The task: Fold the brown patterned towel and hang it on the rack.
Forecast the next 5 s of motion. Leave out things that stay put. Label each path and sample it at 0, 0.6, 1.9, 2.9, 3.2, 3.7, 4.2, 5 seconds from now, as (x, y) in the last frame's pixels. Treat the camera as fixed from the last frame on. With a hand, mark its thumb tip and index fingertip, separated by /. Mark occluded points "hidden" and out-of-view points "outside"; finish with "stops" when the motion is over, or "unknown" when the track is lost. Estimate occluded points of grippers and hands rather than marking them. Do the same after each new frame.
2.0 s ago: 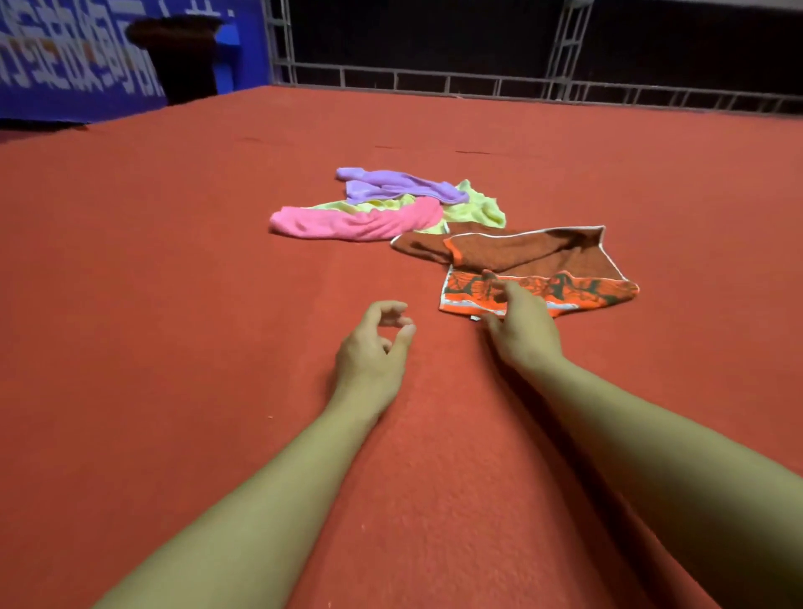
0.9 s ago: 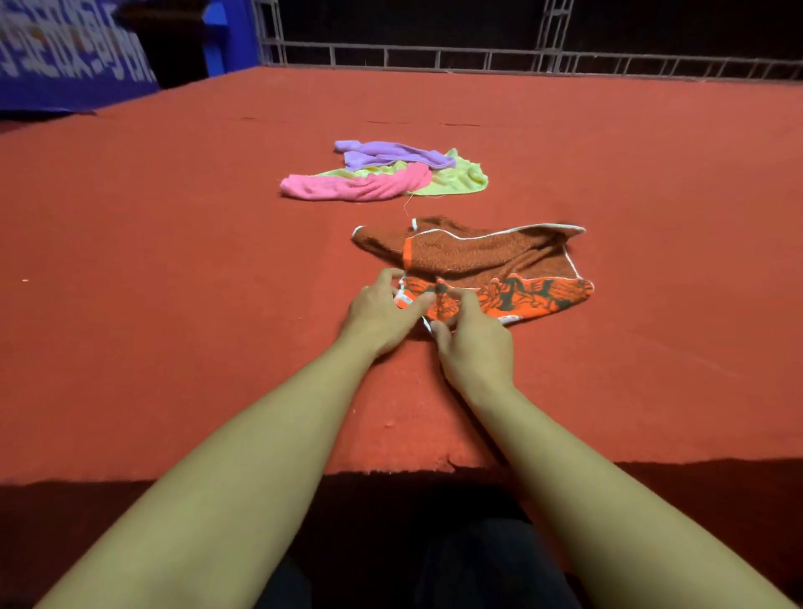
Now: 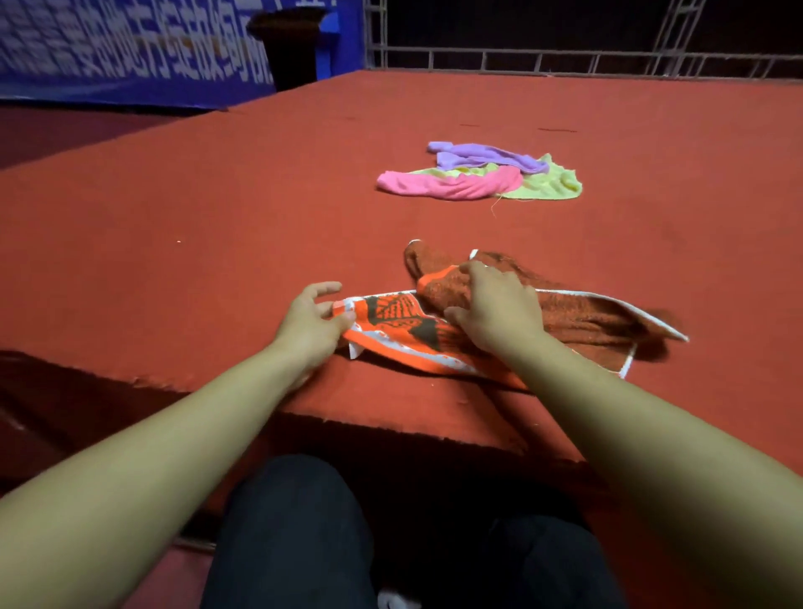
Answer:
brown patterned towel: (533, 329) (470, 315) (453, 315) (472, 309) (457, 314) (403, 348) (384, 352) (369, 302)
left hand: (349, 317)/(341, 290) (345, 264)/(318, 240) (372, 276)/(333, 261) (423, 354)/(385, 291) (348, 306)/(316, 260) (245, 307)/(231, 265) (196, 316)/(183, 268) (483, 316)/(492, 298)
right hand: (448, 307)/(465, 273) (543, 241)/(565, 221) (356, 182)/(362, 154) (406, 162)/(422, 137) (396, 183)/(412, 150) (323, 210)/(332, 189) (286, 231)/(296, 201) (550, 286)/(562, 260)

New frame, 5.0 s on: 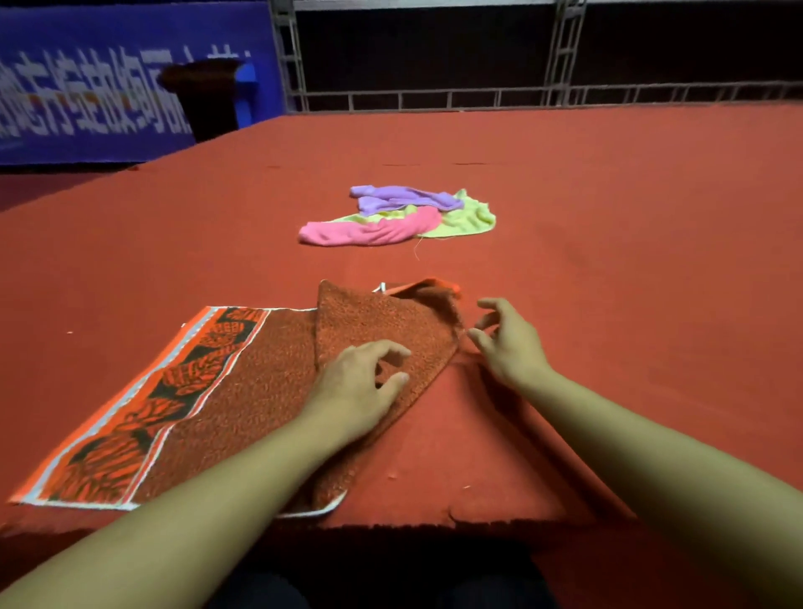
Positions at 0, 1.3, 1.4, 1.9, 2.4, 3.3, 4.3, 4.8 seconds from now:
brown patterned towel: (289, 377) (436, 412) (445, 416) (431, 419) (477, 398) (401, 374) stops
left hand: (405, 377)/(411, 357) (533, 339)/(547, 305) (531, 356)/(543, 322) (530, 338)/(541, 317) (580, 257)/(582, 235) (541, 359)/(540, 333) (284, 419)/(278, 368) (234, 325)/(240, 324)
right hand: (469, 331)/(477, 304) (589, 383)/(604, 351) (598, 399)/(612, 366) (603, 456)/(618, 379) (705, 397)/(740, 353) (584, 392)/(584, 363) (387, 382)/(393, 350) (296, 342)/(311, 321)

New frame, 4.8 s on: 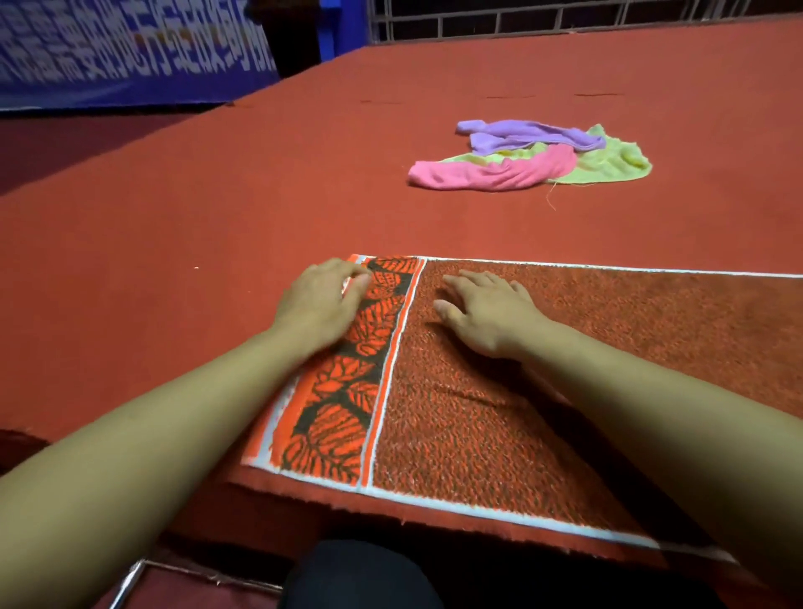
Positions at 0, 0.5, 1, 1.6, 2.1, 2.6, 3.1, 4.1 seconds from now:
brown patterned towel: (577, 389) (553, 389) (544, 394) (568, 400) (623, 442) (607, 452) (646, 456) (550, 440)
left hand: (369, 275)/(368, 274) (375, 257)/(375, 242) (360, 247)/(367, 243) (313, 258)/(316, 236) (255, 414)/(265, 381) (238, 463)/(261, 432) (311, 421)/(325, 391) outside
right hand: (435, 301)/(445, 277) (450, 257)/(453, 245) (452, 256)/(457, 237) (451, 279)/(449, 223) (438, 423)/(423, 350) (433, 481)/(404, 419) (458, 468)/(443, 393) outside/(801, 288)

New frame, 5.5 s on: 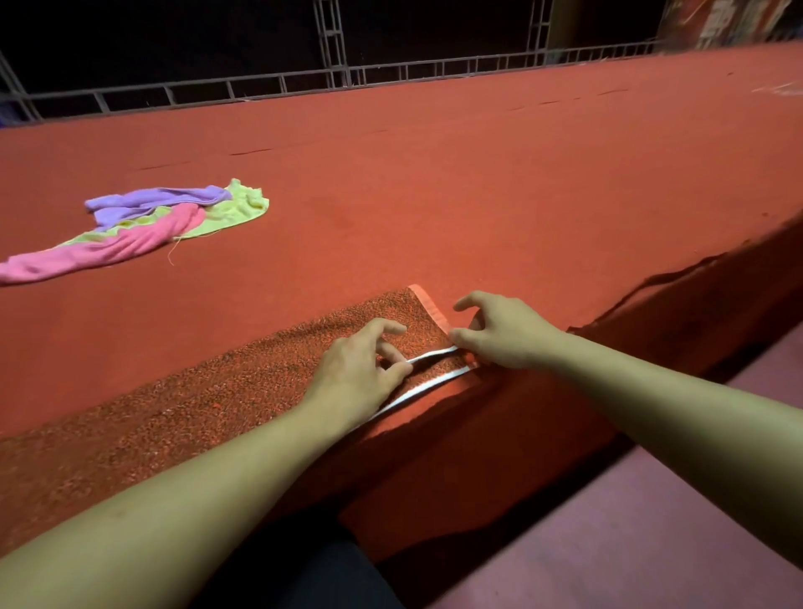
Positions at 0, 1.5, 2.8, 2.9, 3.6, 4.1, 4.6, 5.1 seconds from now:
brown patterned towel: (151, 433) (300, 423) (131, 458) (133, 461) (138, 464) (108, 482) (110, 485) (144, 411)
left hand: (412, 365)/(410, 329) (414, 284)/(408, 262) (60, 530)/(69, 504) (72, 563)/(80, 539) (257, 497)/(267, 475) (330, 446)/(330, 425) (362, 431)/(374, 412) (339, 306)/(340, 297)
right hand: (447, 329)/(453, 307) (422, 319)/(435, 288) (198, 460)/(164, 443) (209, 490)/(178, 478) (349, 426)/(333, 405) (365, 427)/(346, 404) (444, 372)/(435, 354) (411, 283)/(399, 268)

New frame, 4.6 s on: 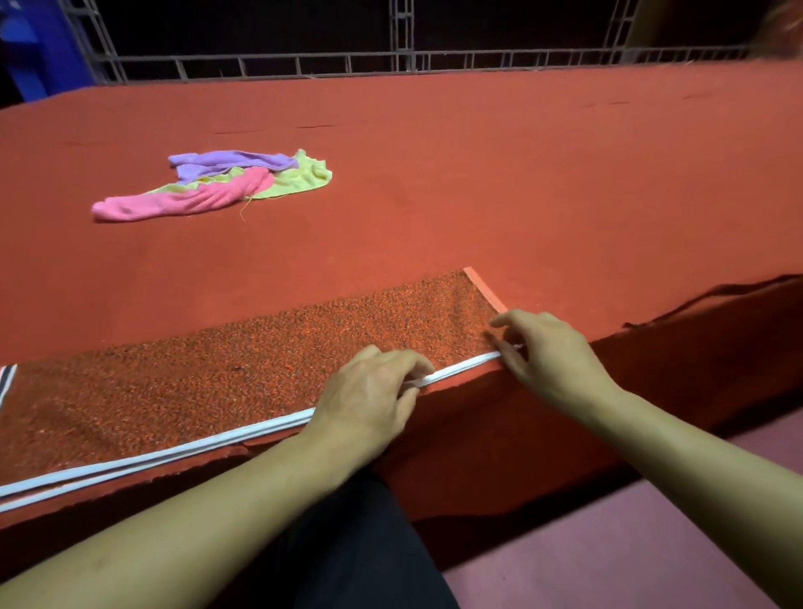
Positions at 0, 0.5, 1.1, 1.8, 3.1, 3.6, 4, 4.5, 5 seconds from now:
brown patterned towel: (201, 392) (229, 335) (237, 321) (238, 384) (72, 451) (32, 421) (26, 433) (46, 443) (129, 418)
left hand: (416, 385)/(429, 370) (401, 273)/(402, 264) (405, 284)/(401, 261) (451, 357)/(451, 337) outside outside outside outside (111, 440)/(110, 406)
right hand: (497, 345)/(490, 327) (471, 260)/(460, 245) (491, 276)/(477, 243) (536, 341)/(511, 310) outside outside outside outside (204, 403)/(182, 372)

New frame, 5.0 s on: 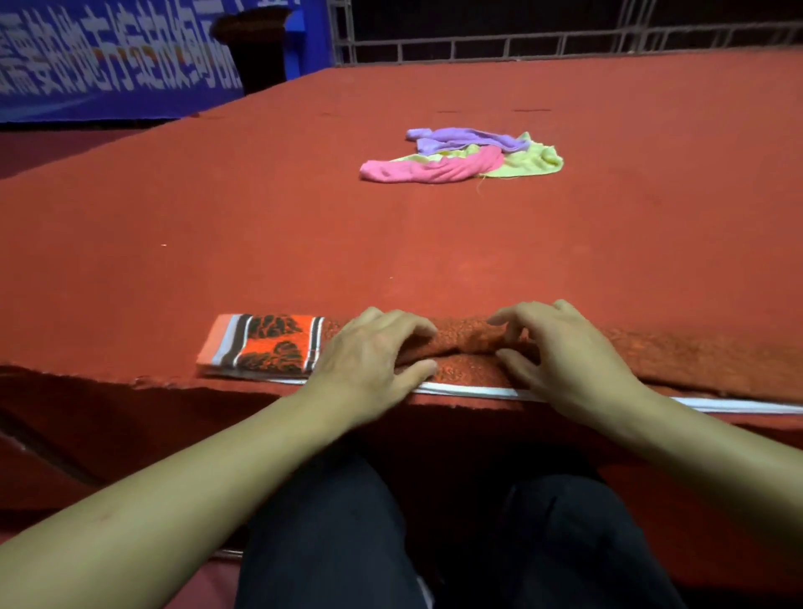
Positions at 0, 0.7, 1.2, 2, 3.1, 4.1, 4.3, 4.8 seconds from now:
brown patterned towel: (502, 352) (554, 363) stops
left hand: (434, 362)/(429, 334) (428, 376)/(430, 353) (482, 362)/(485, 353) (657, 352)/(654, 347) (415, 352)/(414, 308) (388, 316)/(392, 275) (528, 326)/(534, 284) (769, 367)/(765, 323)
right hand: (499, 356)/(487, 323) (548, 374)/(521, 346) (575, 374)/(546, 344) (728, 351)/(694, 337) (420, 355)/(421, 314) (404, 342)/(397, 295) (534, 343)/(524, 302) (771, 368)/(752, 333)

